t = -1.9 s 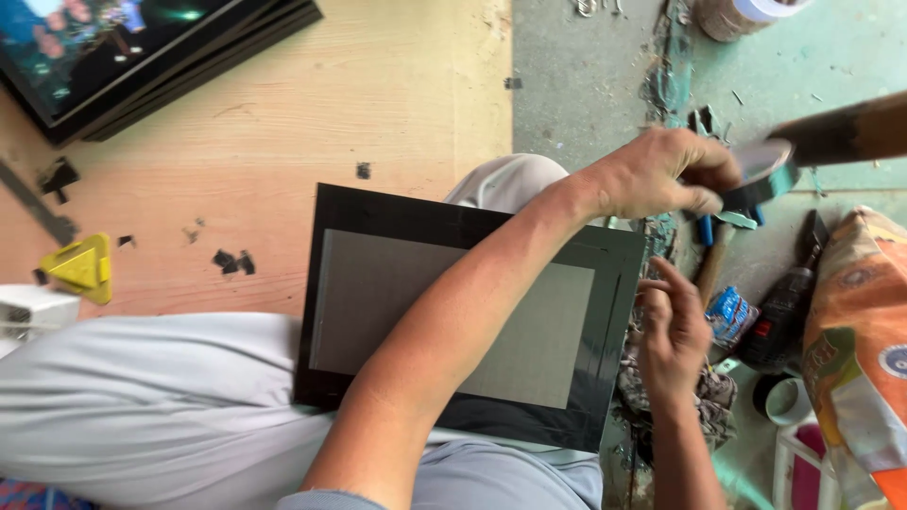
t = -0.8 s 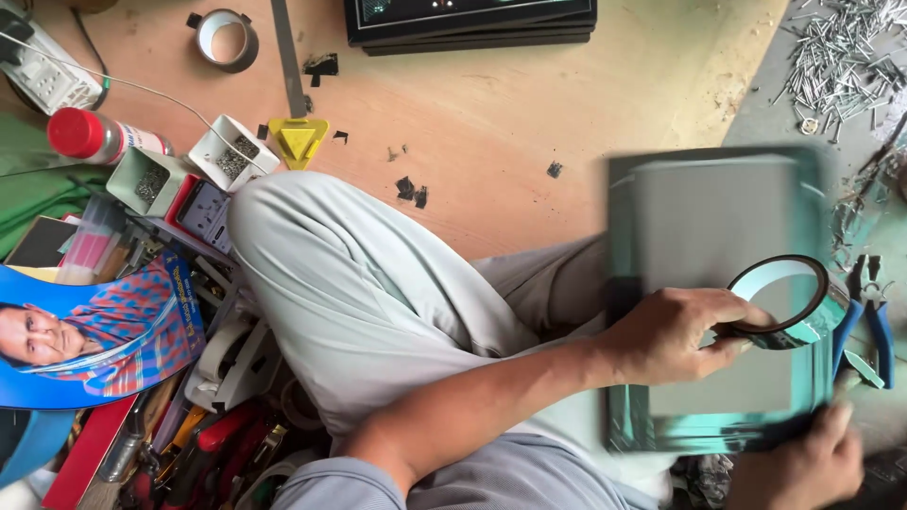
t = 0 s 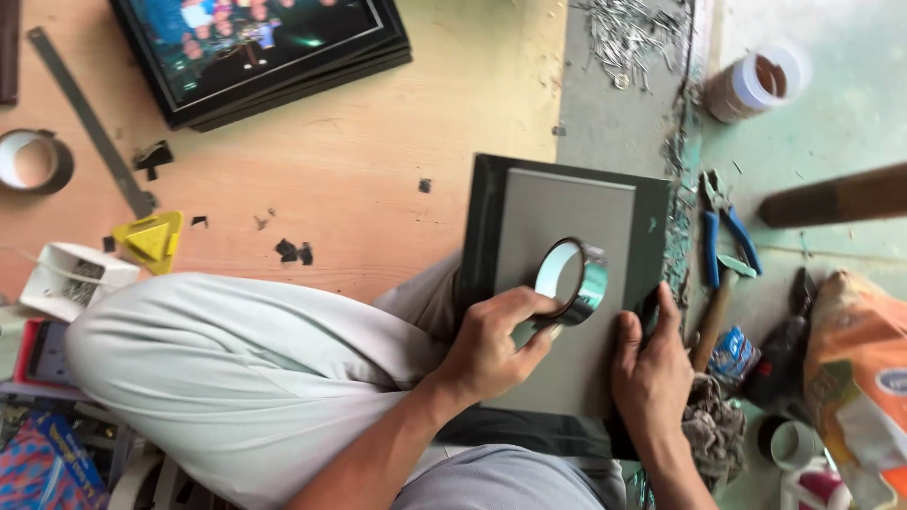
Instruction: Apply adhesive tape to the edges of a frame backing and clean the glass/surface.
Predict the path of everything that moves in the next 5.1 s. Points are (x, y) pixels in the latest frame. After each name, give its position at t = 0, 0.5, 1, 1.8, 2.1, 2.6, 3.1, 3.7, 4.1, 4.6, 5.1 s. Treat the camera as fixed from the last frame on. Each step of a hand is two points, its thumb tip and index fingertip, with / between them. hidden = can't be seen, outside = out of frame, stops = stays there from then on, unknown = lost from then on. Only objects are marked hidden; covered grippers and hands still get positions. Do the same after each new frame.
black picture frame: (561, 305) (554, 307) (542, 316) (548, 310) (552, 305) (552, 303) (551, 302) (550, 302) (549, 303) (549, 311) (542, 311)
black tape roll: (571, 280) (577, 284) (583, 271) (705, 232) (697, 229) (690, 226) (691, 221) (685, 219) (678, 218) (668, 217) (668, 217)
left hand: (554, 330)/(556, 309) (564, 328)/(568, 306) (573, 301)/(551, 229) (480, 173)/(467, 185) (481, 172)/(470, 188) (479, 175)/(469, 186) (478, 176)/(469, 185) (477, 178)/(468, 186) (470, 175)/(470, 164) (459, 172)/(478, 167) (479, 199)/(468, 184)
right hand: (629, 315)/(671, 285) (606, 324)/(660, 267) (566, 317)/(592, 297) (717, 228)/(725, 239) (698, 220)/(713, 229) (691, 221)/(709, 231) (684, 213)/(703, 225) (686, 208)/(699, 217) (613, 232)/(659, 186) (449, 258)/(503, 182) (494, 271)/(537, 201)

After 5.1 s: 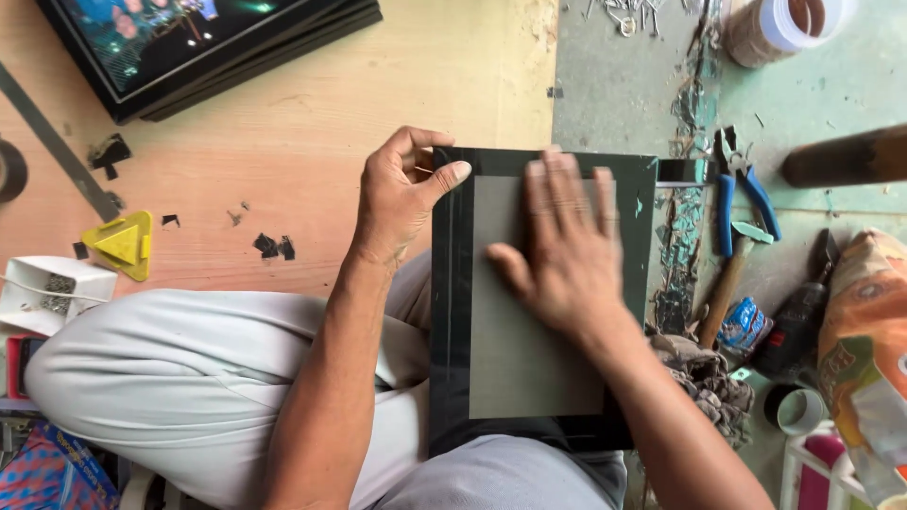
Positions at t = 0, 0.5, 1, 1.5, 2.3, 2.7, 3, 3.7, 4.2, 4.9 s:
black picture frame: (543, 299) (547, 302) (550, 294) (559, 302) (559, 302) (559, 302) (559, 302) (568, 294) (549, 303) (549, 303)
black tape roll: (683, 173) (683, 173) (683, 173) (683, 173) (700, 187) (744, 165) (758, 130) (589, 83) (606, 234) (600, 282)
small white utility knife: hidden hidden hidden (646, 243) (664, 238) (665, 216) hidden hidden hidden hidden
left hand: (468, 168)/(455, 149) (473, 169)/(460, 150) (467, 160)/(457, 143) (643, 195)/(648, 120) (695, 198)/(698, 191) (698, 193)/(719, 180) (717, 167)/(732, 152) (587, 150)/(583, 129) (588, 287)/(581, 270) (562, 306)/(551, 228)
right hand: (488, 253)/(537, 167) (597, 236)/(656, 183) (687, 262)/(719, 230) (630, 274)/(646, 273) (652, 254)/(669, 245) (660, 232)/(666, 227) (648, 250)/(647, 249) (680, 197)/(685, 162) (669, 261)/(745, 194) (575, 332)/(622, 309)

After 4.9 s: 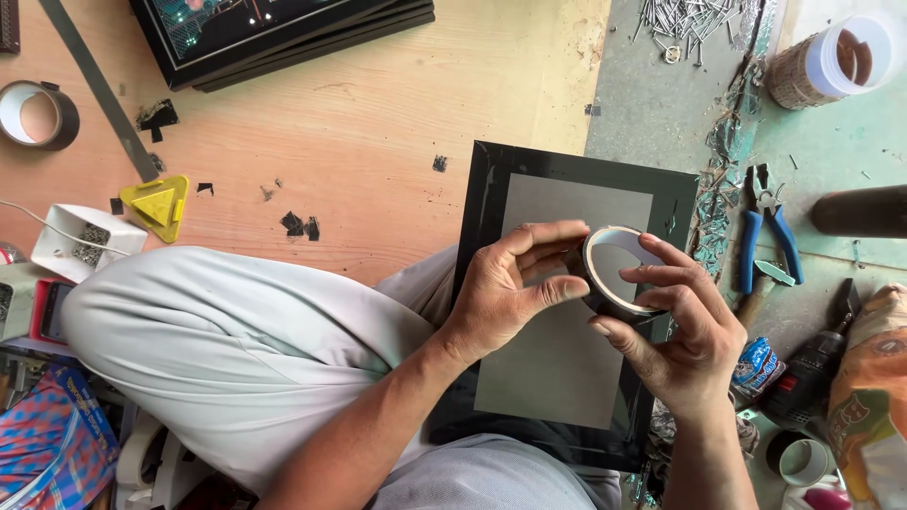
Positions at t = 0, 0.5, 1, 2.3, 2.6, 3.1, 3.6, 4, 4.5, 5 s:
black picture frame: (564, 305) (564, 305) (564, 305) (577, 315) (576, 314) (575, 310) (576, 313) (576, 315) stops
black tape roll: (624, 272) (588, 284) (726, 277) (746, 229) (735, 229) (733, 225) stops
left hand: (583, 294)/(580, 223) (548, 261)/(542, 258) (526, 228)/(507, 234) (516, 178)/(500, 192) (514, 178)/(499, 192) (517, 175)/(501, 189) (511, 165)/(496, 180) (491, 140)/(493, 147) (522, 186)/(505, 164) (525, 196)/(508, 147)
right hand: (592, 323)/(640, 306) (570, 320)/(616, 317) (686, 285)/(710, 280) (755, 215)/(768, 236) (740, 214)/(744, 232) (610, 253)/(692, 194) (469, 254)/(535, 170) (438, 269)/(456, 196) (617, 257)/(691, 203) (647, 299)/(685, 260)

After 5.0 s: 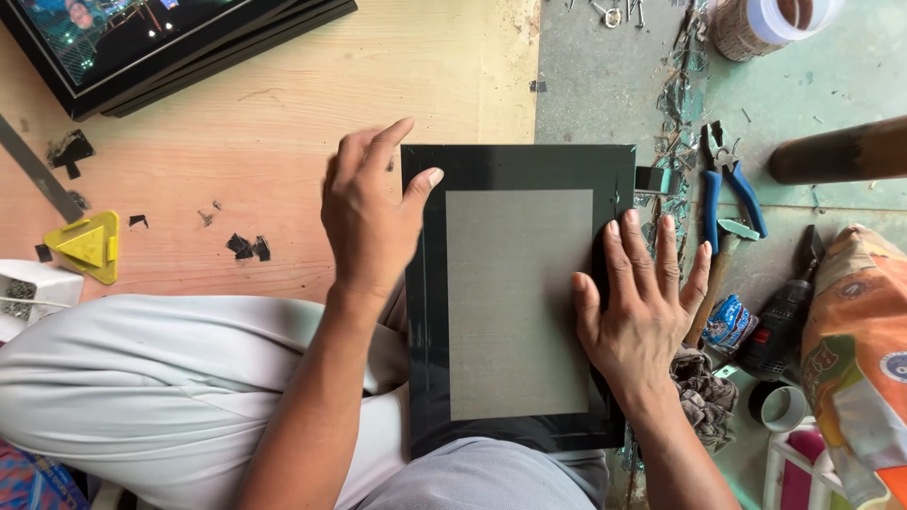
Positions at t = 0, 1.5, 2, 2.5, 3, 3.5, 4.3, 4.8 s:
black picture frame: (519, 297) (509, 303) (509, 303) (509, 303) (521, 312) (506, 308) outside (599, 494)
black tape roll: (658, 181) (652, 177) (690, 171) (687, 153) (637, 239) stops
small white utility knife: hidden (645, 252) (625, 231) (629, 223) (634, 280) stops
gray patterned rag: (704, 399) (704, 399) (704, 399) (704, 399) (704, 399) (665, 413) hidden (817, 415)
left hand: (440, 178)/(411, 127) (677, 161)/(624, 159) (659, 200)/(679, 183) (676, 174)/(690, 159) (654, 178)/(622, 149) (469, 152)/(428, 87) (625, 473)/(616, 402) (622, 481)/(620, 407)
right hand: (581, 270)/(615, 224) (629, 264)/(629, 245) (624, 240)/(612, 228) (623, 235)/(620, 220) (645, 295)/(672, 269) (694, 393)/(691, 364) (843, 415)/(760, 404) outside/(867, 308)

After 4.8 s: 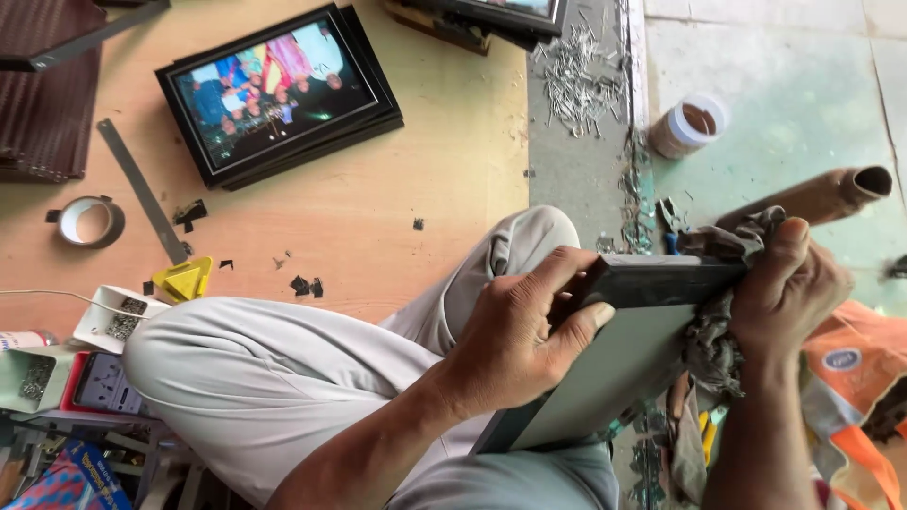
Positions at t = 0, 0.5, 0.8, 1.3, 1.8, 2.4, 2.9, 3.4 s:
black picture frame: (602, 354) (572, 334) (550, 335) (479, 268) (498, 277) (499, 265) (519, 207) (484, 279)
gray patterned rag: (726, 305) (634, 333) (613, 414) (635, 423) (565, 361) (534, 202) (690, 317) (548, 325)
left hand: (608, 314)/(600, 272) (511, 260)/(508, 233) (478, 249)/(476, 230) (358, 228)/(359, 213) (364, 239)/(373, 230) (362, 237)/(374, 227) (320, 197)/(343, 161) (361, 256)/(372, 225)
right hand: (800, 226)/(768, 277) (675, 280)/(657, 304) (641, 367)/(633, 375) (642, 427)/(648, 399) (593, 359)/(596, 325) (532, 195)/(534, 169) (676, 300)/(692, 279) (529, 378)/(521, 338)

